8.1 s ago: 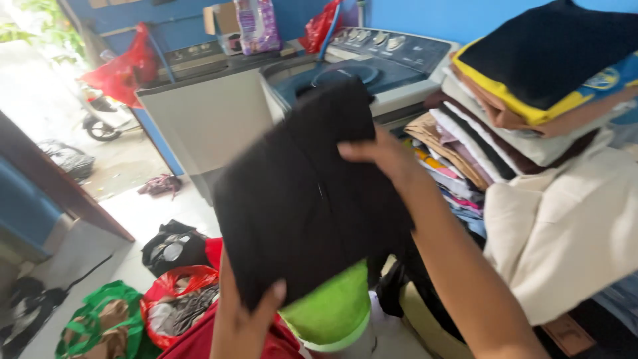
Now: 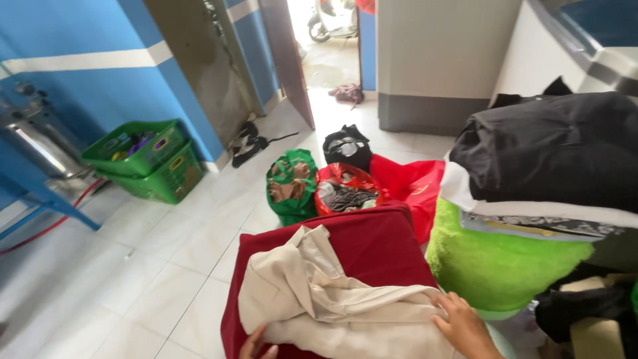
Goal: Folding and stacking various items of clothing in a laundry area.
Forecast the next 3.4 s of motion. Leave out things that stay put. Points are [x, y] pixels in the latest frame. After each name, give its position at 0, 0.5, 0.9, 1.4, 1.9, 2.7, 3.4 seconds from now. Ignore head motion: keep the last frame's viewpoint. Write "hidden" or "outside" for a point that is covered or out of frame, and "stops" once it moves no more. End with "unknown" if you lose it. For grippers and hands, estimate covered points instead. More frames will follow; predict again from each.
cream trousers: [337, 304] [339, 308] [341, 312] [331, 299] [338, 301] [346, 298] [348, 293]

